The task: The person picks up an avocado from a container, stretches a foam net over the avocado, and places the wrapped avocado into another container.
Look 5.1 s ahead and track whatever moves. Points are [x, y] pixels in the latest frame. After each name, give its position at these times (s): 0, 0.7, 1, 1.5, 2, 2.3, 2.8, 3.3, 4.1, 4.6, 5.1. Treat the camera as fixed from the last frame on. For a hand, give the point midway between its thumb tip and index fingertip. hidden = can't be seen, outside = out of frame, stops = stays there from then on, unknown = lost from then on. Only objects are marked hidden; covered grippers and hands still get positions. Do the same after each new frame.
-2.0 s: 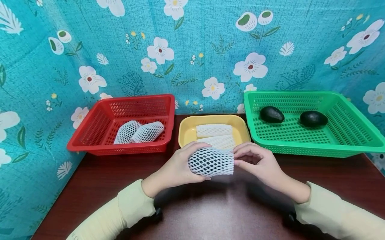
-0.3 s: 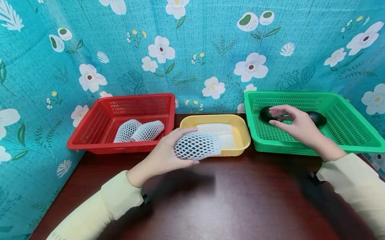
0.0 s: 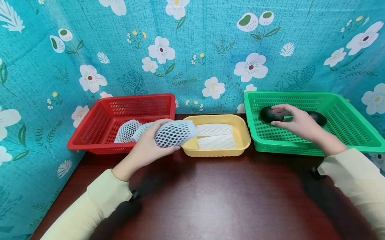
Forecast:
avocado wrapped in white foam net: [174, 133] [144, 122] [128, 118] [110, 118] [110, 119] [111, 123] [110, 125] [111, 126] [113, 129] [111, 129] [109, 132]
dark green avocado: [269, 115] [269, 115] [269, 115] [270, 115] [270, 115] [270, 115] [272, 118] [271, 118] [271, 128] stops
left hand: [179, 134] [146, 122] [129, 119] [110, 120] [108, 123] [109, 125] [107, 127] [107, 128] [113, 131] [113, 127] [108, 125]
right hand: [275, 115] [278, 114] [277, 114] [277, 115] [276, 115] [278, 118] [279, 120] [277, 118] [276, 129] stops

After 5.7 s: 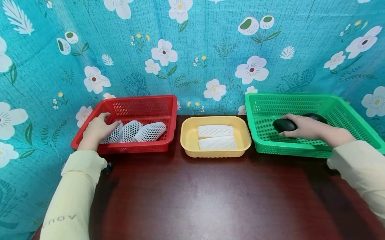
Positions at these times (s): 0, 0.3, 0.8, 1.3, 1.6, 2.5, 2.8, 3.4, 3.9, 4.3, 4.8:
dark green avocado: [285, 125] [287, 124] [288, 123] [282, 127] [276, 133] [248, 158] [240, 166] [229, 177] stops
left hand: [115, 119] [120, 117] [134, 116] [147, 114] [157, 116] [191, 123] [201, 128] [211, 140] [212, 141] [212, 144] [209, 145]
right hand: [283, 127] [286, 125] [286, 125] [280, 128] [274, 135] [245, 161] [238, 169] [229, 179] stops

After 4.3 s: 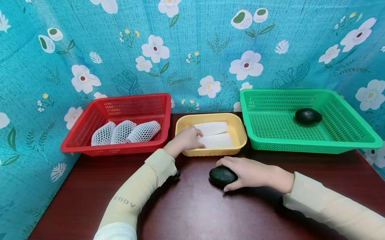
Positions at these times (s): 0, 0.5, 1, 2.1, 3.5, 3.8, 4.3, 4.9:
white foam net sleeve: [215, 141] [215, 141] [216, 140] [215, 133] [209, 148] [210, 154] [207, 159] [203, 156]
left hand: [207, 142] [204, 143] [205, 140] [205, 133] [198, 152] [203, 158] [212, 157] [201, 149]
right hand: [223, 179] [222, 178] [222, 177] [222, 171] [232, 148] [228, 154] [220, 162] [223, 169]

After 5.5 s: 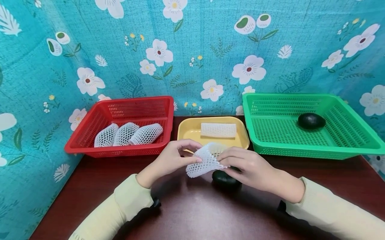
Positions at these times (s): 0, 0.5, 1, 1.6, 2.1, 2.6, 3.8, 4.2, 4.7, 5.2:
dark green avocado: [226, 179] [226, 179] [226, 179] [226, 179] [226, 179] [226, 179] [226, 179] [227, 181] [227, 181] [230, 170]
white foam net sleeve: [206, 160] [209, 163] [208, 159] [207, 162] [206, 163] [199, 156] [188, 160] [187, 163] [186, 160] [190, 162]
left hand: [205, 154] [205, 165] [199, 155] [198, 159] [212, 167] [203, 162] [191, 164] [190, 167] [188, 164] [191, 166]
right hand: [224, 169] [225, 168] [231, 173] [230, 175] [223, 170] [222, 162] [230, 177] [229, 180] [229, 180] [232, 172]

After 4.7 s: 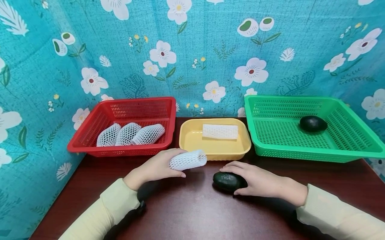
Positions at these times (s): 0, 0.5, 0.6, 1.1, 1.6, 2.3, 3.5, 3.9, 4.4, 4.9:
dark green avocado: [229, 182] [233, 171] [233, 171] [231, 167] [230, 162] [226, 161] [221, 159] [218, 158] stops
white foam net sleeve: [188, 161] [192, 163] [192, 163] [197, 165] [200, 162] [203, 161] [204, 160] [204, 159] [209, 158] [211, 158]
left hand: [190, 165] [193, 166] [194, 167] [199, 168] [203, 164] [206, 163] [207, 160] [208, 158] [214, 159] [215, 159]
right hand: [231, 181] [234, 174] [235, 172] [233, 170] [231, 164] [227, 163] [227, 161] [227, 160] stops

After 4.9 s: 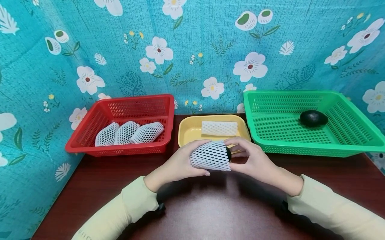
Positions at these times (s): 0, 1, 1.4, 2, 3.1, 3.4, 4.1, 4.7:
dark green avocado: [214, 155] [214, 156] [214, 157] [213, 158] [210, 161] [210, 161] [207, 161] [201, 152]
white foam net sleeve: [210, 156] [209, 156] [210, 157] [209, 158] [212, 160] [211, 161] [209, 161] [203, 152]
left hand: [214, 157] [210, 155] [211, 156] [209, 157] [212, 161] [211, 162] [209, 162] [203, 152]
right hand: [228, 156] [232, 155] [231, 156] [231, 158] [229, 160] [229, 160] [246, 144] [270, 124]

